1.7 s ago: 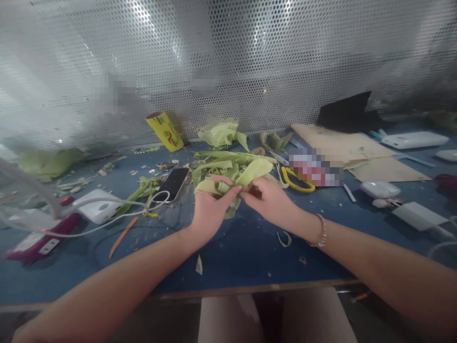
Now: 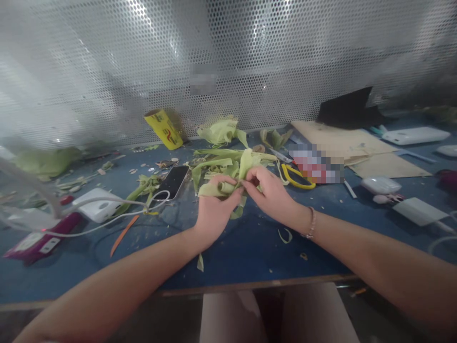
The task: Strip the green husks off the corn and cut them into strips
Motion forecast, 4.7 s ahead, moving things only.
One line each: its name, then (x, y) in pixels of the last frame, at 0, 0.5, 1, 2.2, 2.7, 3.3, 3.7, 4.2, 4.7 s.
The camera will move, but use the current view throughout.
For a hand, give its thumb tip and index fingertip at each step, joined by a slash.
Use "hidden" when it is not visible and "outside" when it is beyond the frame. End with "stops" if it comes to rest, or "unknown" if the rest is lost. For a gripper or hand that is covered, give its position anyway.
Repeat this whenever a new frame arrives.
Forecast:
left hand: (241, 188)/(234, 185) (235, 186)/(231, 185) (236, 187)/(233, 186) (242, 187)/(233, 186) (243, 186)/(232, 185) (245, 190)/(238, 184) (245, 183)/(238, 188) (242, 181)/(234, 182) (236, 176)/(229, 182)
right hand: (244, 184)/(247, 186) (244, 186)/(243, 188) (244, 186)/(239, 191) (247, 184)/(248, 184) (240, 186)/(237, 188) (237, 189)/(224, 182) (243, 194)/(226, 173) (243, 187)/(228, 179) (244, 187)/(246, 185)

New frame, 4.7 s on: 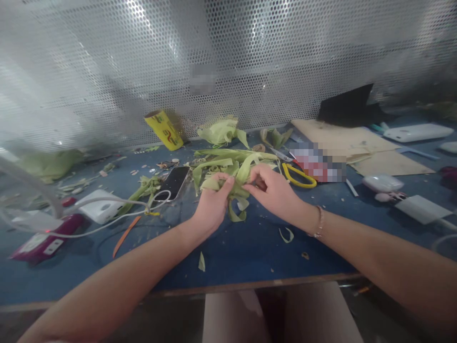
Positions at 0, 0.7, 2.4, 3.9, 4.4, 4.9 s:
left hand: (236, 176)/(229, 182) (229, 172)/(224, 179) (234, 175)/(228, 182) (230, 175)/(230, 182) (239, 181)/(235, 187) (238, 186)/(235, 192)
right hand: (245, 187)/(246, 185) (245, 184)/(238, 187) (247, 189)/(240, 191) (249, 192)/(236, 195) (241, 179)/(241, 183) (244, 176)/(252, 186)

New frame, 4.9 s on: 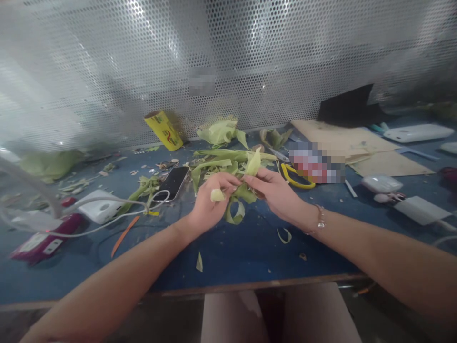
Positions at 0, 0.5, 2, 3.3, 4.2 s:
pale green corn husk bundle: (239, 189) (230, 182) (249, 176) (242, 183) (241, 200)
left hand: (236, 187)/(233, 193) (223, 168)/(220, 172) (222, 168)/(223, 181) (239, 185)/(233, 180) (237, 187)/(231, 193)
right hand: (243, 176)/(251, 187) (250, 178)/(253, 183) (268, 155)/(271, 161) (254, 170)/(256, 177) (249, 184)/(250, 190)

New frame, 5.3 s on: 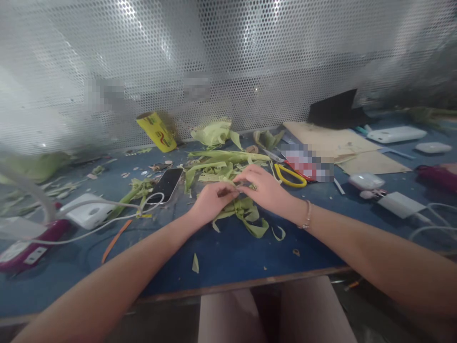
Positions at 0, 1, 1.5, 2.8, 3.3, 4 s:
left hand: (238, 193)/(237, 197) (234, 193)/(234, 194) (235, 192)/(235, 193) (244, 193)/(244, 196) (240, 192)/(239, 196) (227, 189)/(226, 190)
right hand: (240, 186)/(236, 187) (241, 193)/(241, 197) (237, 194)/(241, 191) (250, 196)/(253, 194) (246, 195)/(249, 195) (236, 192)/(234, 193)

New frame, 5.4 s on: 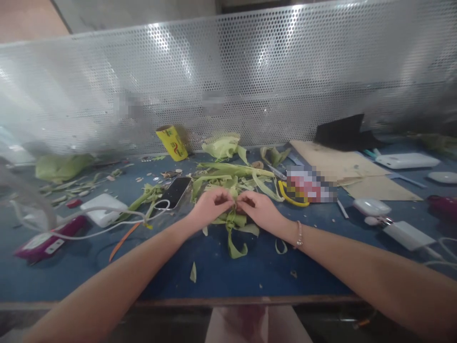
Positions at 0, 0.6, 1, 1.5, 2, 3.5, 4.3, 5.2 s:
pale green corn husk bundle: (233, 218) (240, 215) (243, 218) (239, 223) (241, 227) (240, 221) (233, 205) (238, 206)
left hand: (234, 202)/(231, 204) (240, 202)/(235, 203) (242, 205)/(239, 206) (238, 205)/(238, 210) (240, 209)/(239, 214) (237, 203)/(236, 206) (231, 192)/(227, 195) (233, 194)/(226, 197)
right hand: (240, 203)/(237, 205) (241, 206)/(242, 209) (243, 204)/(245, 202) (242, 208)/(242, 209) (244, 214)/(241, 213) (245, 207)/(244, 211) (256, 202)/(251, 212) (273, 184)/(275, 187)

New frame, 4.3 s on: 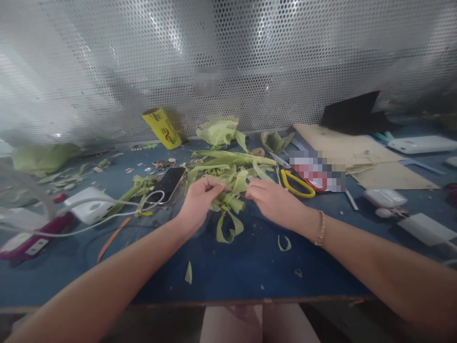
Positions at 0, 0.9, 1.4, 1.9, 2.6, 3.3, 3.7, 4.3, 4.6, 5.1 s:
pale green corn husk bundle: (229, 199) (236, 201) (230, 205) (224, 188) (216, 178) (219, 179) (219, 179) (219, 178) (218, 179) (216, 176)
scissors with yellow and red handles: (289, 171) (289, 171) (290, 169) (289, 155) (263, 188) (256, 194) (256, 192) (256, 193) (255, 192) (270, 172)
left hand: (227, 185)/(223, 188) (230, 187)/(222, 190) (234, 197)/(224, 192) (220, 178)/(211, 176) (207, 171)/(197, 167) (213, 175)/(198, 168) (213, 175)/(197, 169) (213, 174)/(197, 169) (212, 173)/(197, 170) (207, 171)/(203, 169)
right hand: (255, 195)/(250, 206) (274, 174)/(277, 178) (290, 178)/(297, 167) (290, 165)/(297, 151) (257, 203)/(254, 181) (252, 207)/(250, 184) (251, 203)/(251, 184) (251, 201)/(254, 192) (252, 199)/(253, 192) (262, 180)/(263, 176)

